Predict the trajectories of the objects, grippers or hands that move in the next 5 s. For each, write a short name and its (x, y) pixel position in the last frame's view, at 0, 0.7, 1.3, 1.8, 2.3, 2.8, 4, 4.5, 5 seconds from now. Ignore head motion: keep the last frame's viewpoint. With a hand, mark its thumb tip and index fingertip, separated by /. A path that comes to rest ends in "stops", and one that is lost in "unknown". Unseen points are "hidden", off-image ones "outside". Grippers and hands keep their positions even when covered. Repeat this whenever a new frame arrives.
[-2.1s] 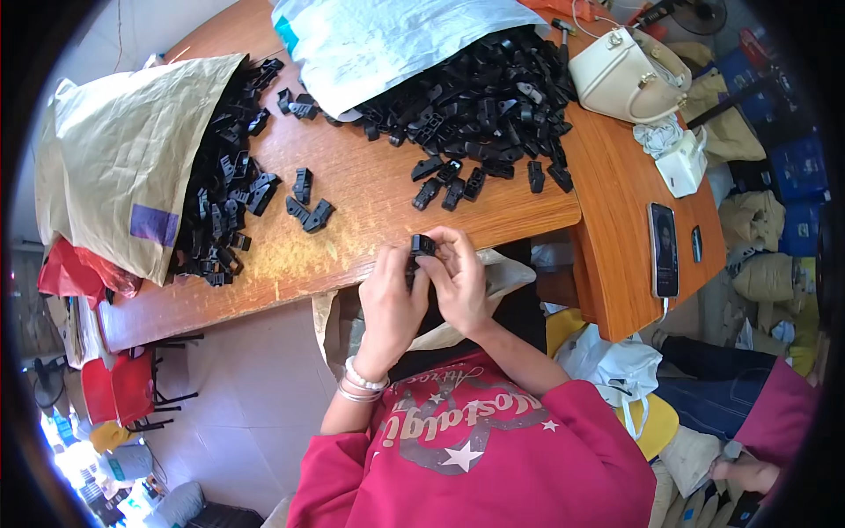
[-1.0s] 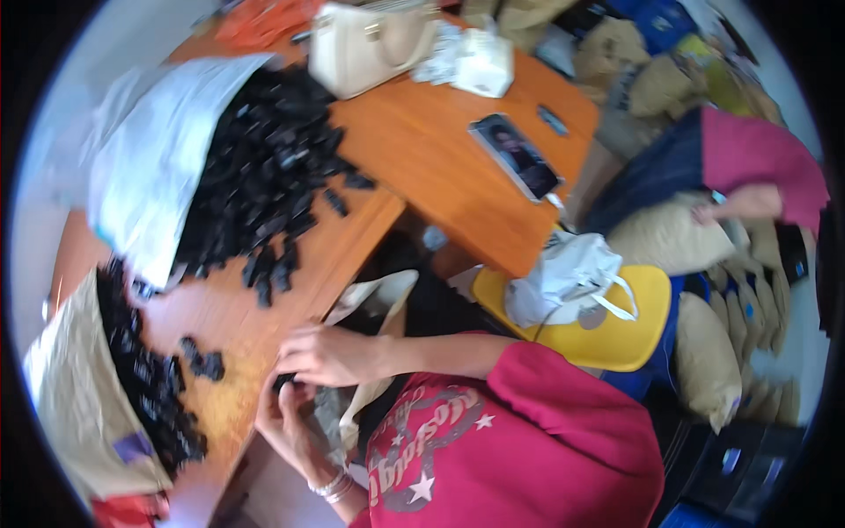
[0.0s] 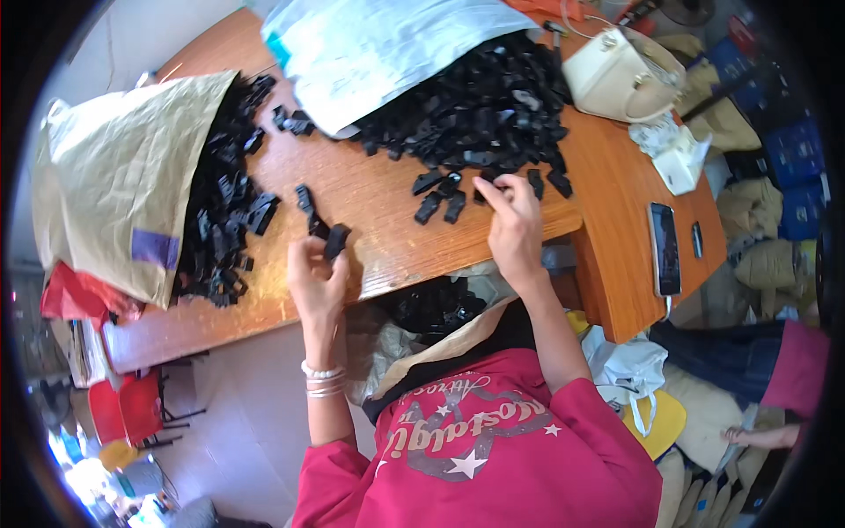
black plastic frame piece: (335, 242) hidden hidden (323, 269) (381, 284) (397, 298) hidden hidden hidden
black plastic insert piece: hidden hidden hidden hidden (411, 258) (410, 289) hidden hidden hidden
black plastic frame piece: (317, 227) (317, 227) (317, 227) (317, 227) (317, 227) (317, 227) (402, 259) (389, 260) (397, 280)
black plastic insert piece: (454, 206) (454, 206) (454, 206) (454, 206) (454, 206) (454, 206) (454, 206) (442, 242) (410, 269)
left hand: (337, 254)/(321, 249) (321, 234)/(310, 239) (295, 250)/(291, 254) (328, 275)/(322, 253) (398, 294)/(387, 275) (409, 303)/(399, 271) (413, 271)/(405, 251) (402, 270)/(385, 254) (412, 293)/(407, 271)
right hand: (497, 203)/(482, 181) (447, 195)/(449, 180) (453, 190)/(461, 181) (441, 216)/(452, 213) (417, 273)/(419, 261) (426, 291)/(416, 276) (461, 235)/(462, 228) (442, 234)/(456, 209) (426, 278)/(427, 265)

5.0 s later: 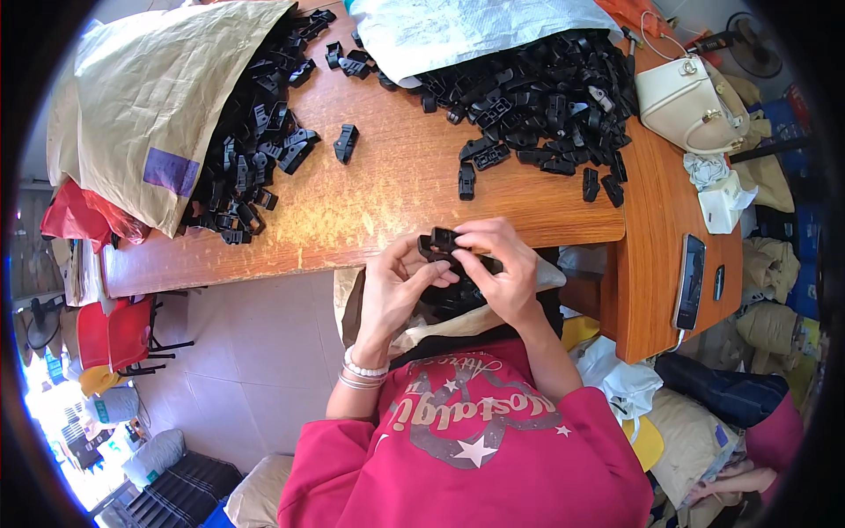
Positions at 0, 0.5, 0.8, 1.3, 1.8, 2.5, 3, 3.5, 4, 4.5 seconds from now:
black plastic frame piece: (346, 143) (346, 143) (346, 143) (409, 198) (441, 224) hidden hidden hidden hidden hidden
black plastic insert piece: (466, 181) (466, 181) (466, 181) (466, 191) (461, 219) hidden hidden hidden hidden hidden
black plastic frame piece: hidden (295, 156) (295, 156) (295, 156) (295, 156) (294, 153) (414, 210) (420, 227) hidden hidden
black plastic insert piece: hidden hidden (491, 158) (491, 158) (491, 158) (491, 158) (495, 175) (431, 225) hidden hidden
black plastic frame piece: hidden hidden hidden hidden hidden hidden (299, 139) (299, 139) (299, 139) (341, 159)
left hand: (441, 264)/(440, 241) (445, 264)/(437, 230) (371, 173)/(346, 148) (413, 207)/(419, 183) (454, 239)/(453, 212) (296, 165)/(285, 154) (424, 228)/(420, 193) (437, 236)/(436, 212) (359, 175)/(345, 159) (341, 166)/(332, 153)
right hand: (461, 252)/(466, 240) (452, 265)/(459, 229) (471, 238)/(467, 231) (480, 201)/(469, 175) (462, 237)/(464, 222) (502, 180)/(495, 169) (484, 185)/(488, 167) (455, 237)/(439, 219) (462, 242)/(456, 239) (485, 164)/(477, 141)

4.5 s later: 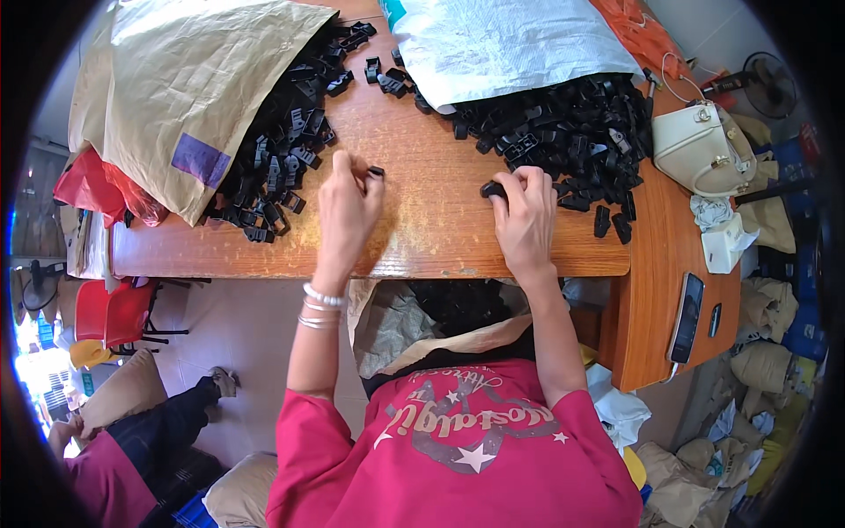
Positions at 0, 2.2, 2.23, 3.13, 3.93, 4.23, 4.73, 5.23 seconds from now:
black plastic frame piece: hidden (374, 235) (387, 239) (460, 245) (461, 275) (462, 276) hidden hidden
black plastic frame piece: hidden (320, 201) (320, 201) (320, 201) (320, 201) (320, 201) (334, 193) (447, 259)
left hand: (369, 179)/(361, 165) (394, 235)/(372, 239) (407, 240)/(385, 241) (471, 261)/(461, 233) (469, 292)/(469, 262) (459, 290)/(461, 257) (340, 212)/(341, 198) (449, 272)/(442, 248)
right hand: (505, 192)/(500, 170) (554, 168)/(577, 152) (553, 170)/(575, 155) (520, 241)/(523, 226) (483, 280)/(480, 261) (468, 282)/(480, 251) (564, 244)/(555, 230) (541, 253)/(545, 233)

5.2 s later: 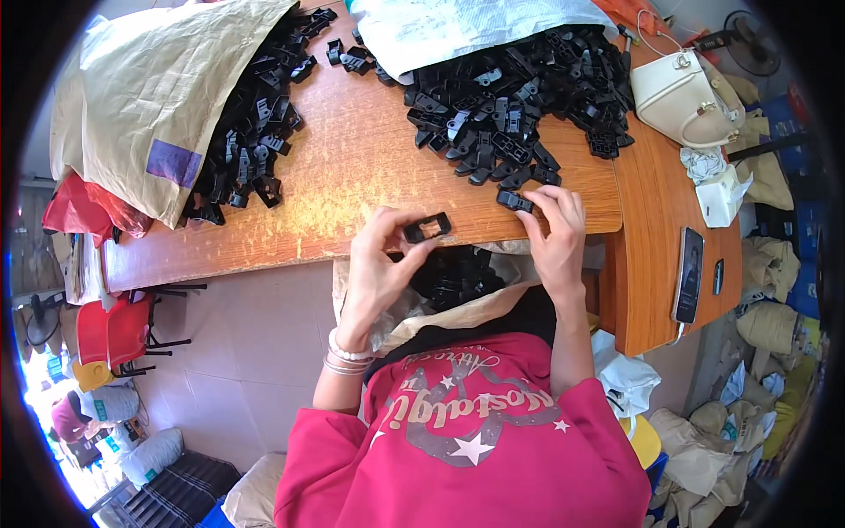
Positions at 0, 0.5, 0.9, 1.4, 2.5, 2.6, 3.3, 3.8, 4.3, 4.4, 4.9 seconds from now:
black plastic frame piece: (426, 228) (439, 248) (436, 250) hidden hidden hidden hidden hidden hidden hidden hidden
black plastic insert piece: (515, 202) (453, 242) (446, 239) hidden hidden hidden hidden hidden hidden hidden hidden
black plastic frame piece: (268, 191) (268, 191) (268, 191) (268, 191) (396, 219) (425, 229) (434, 244) hidden hidden hidden hidden
black plastic insert piece: hidden (544, 178) (544, 178) (544, 178) (554, 187) (514, 207) (453, 236) hidden hidden hidden hidden
black plastic frame piece: hidden hidden hidden hidden (270, 185) (270, 185) (270, 185) (274, 189) (392, 225) (413, 235) (428, 245)
black plastic insert piece: hidden hidden hidden hidden hidden (513, 181) (513, 181) (513, 181) (513, 195) (512, 194) (446, 240)
left hand: (431, 242)/(421, 218) (448, 267)/(444, 238) (440, 266)/(436, 231) (285, 186)/(257, 183) (401, 230)/(400, 203) (434, 245)/(429, 215) (444, 258)/(447, 223) (272, 200)/(271, 188) (411, 245)/(398, 210) (429, 252)/(415, 219) (444, 260)/(446, 237)
right hand: (527, 217)/(530, 195) (466, 250)/(463, 237) (456, 256)/(456, 226) (469, 259)/(468, 247) (547, 196)/(553, 174) (527, 220)/(534, 199) (459, 250)/(461, 218) (503, 215)/(499, 207) (529, 201)/(531, 181) (521, 210)/(526, 192) (458, 254)/(462, 241)

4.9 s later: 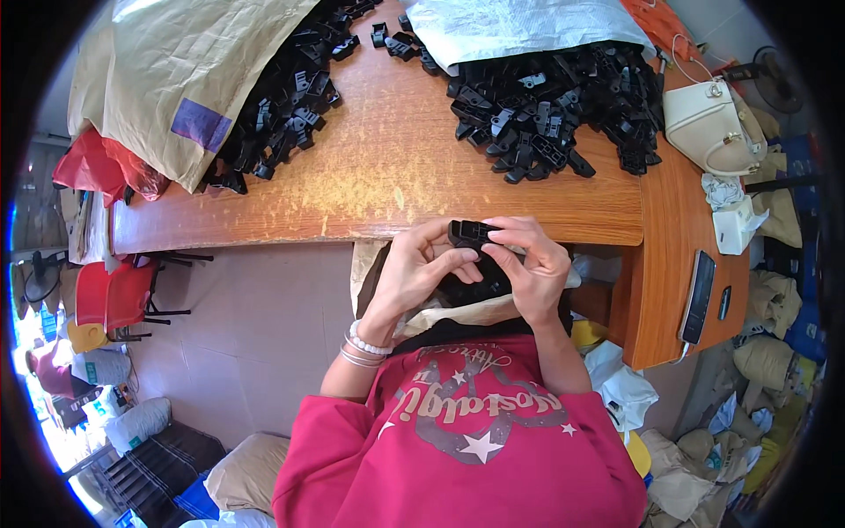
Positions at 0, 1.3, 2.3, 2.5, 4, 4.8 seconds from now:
black plastic frame piece: hidden (300, 147) (468, 235) (466, 235) hidden hidden
black plastic insert piece: (580, 164) (580, 164) (493, 231) (483, 234) hidden hidden
left hand: (472, 253)/(475, 231) (312, 157)/(307, 164) (475, 250)/(474, 224) (472, 250)/(473, 224) (469, 228)/(467, 200) (348, 130)/(329, 111)
right hand: (486, 248)/(493, 236) (578, 179)/(585, 164) (507, 242)/(514, 222) (491, 246)/(496, 227) (504, 223)/(508, 202) (506, 229)/(504, 220)

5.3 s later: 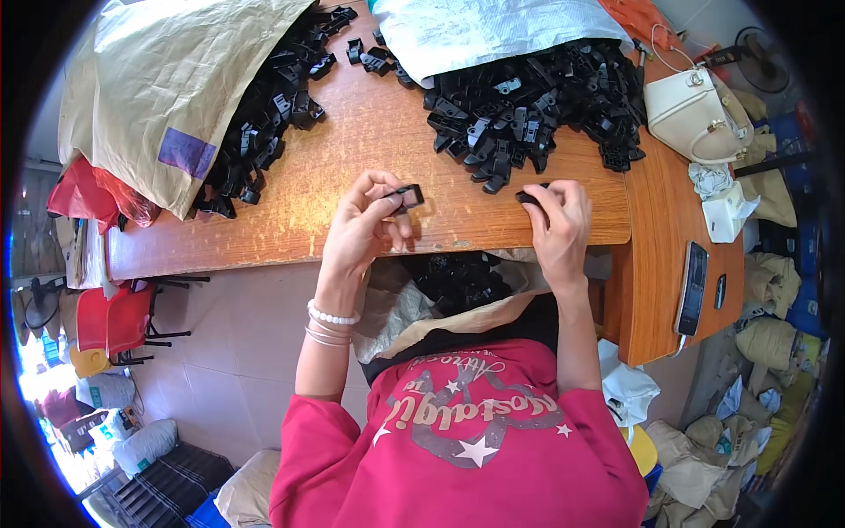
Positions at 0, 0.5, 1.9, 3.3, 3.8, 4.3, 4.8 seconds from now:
black plastic frame piece: (404, 198) (453, 236) hidden hidden hidden hidden hidden
black plastic insert piece: (531, 199) (488, 233) hidden hidden hidden hidden hidden
black plastic frame piece: hidden hidden hidden (403, 160) (450, 230) hidden hidden
black plastic insert piece: hidden hidden hidden (505, 189) (470, 230) hidden hidden
black plastic frame piece: hidden hidden hidden hidden (356, 170) (356, 170) (415, 223)
black plastic insert piece: hidden hidden hidden hidden (460, 177) (460, 177) (443, 211)
left hand: (391, 194)/(399, 179) (463, 253)/(467, 225) (401, 203)/(387, 173) (394, 172)/(405, 147) (461, 252)/(464, 221) (378, 185)/(358, 172) (422, 231)/(413, 205)
right hand: (529, 204)/(530, 187) (493, 242)/(492, 215) (477, 253)/(473, 242) (514, 200)/(513, 182) (475, 236)/(473, 215) (475, 206)/(471, 193) (449, 222)/(458, 208)

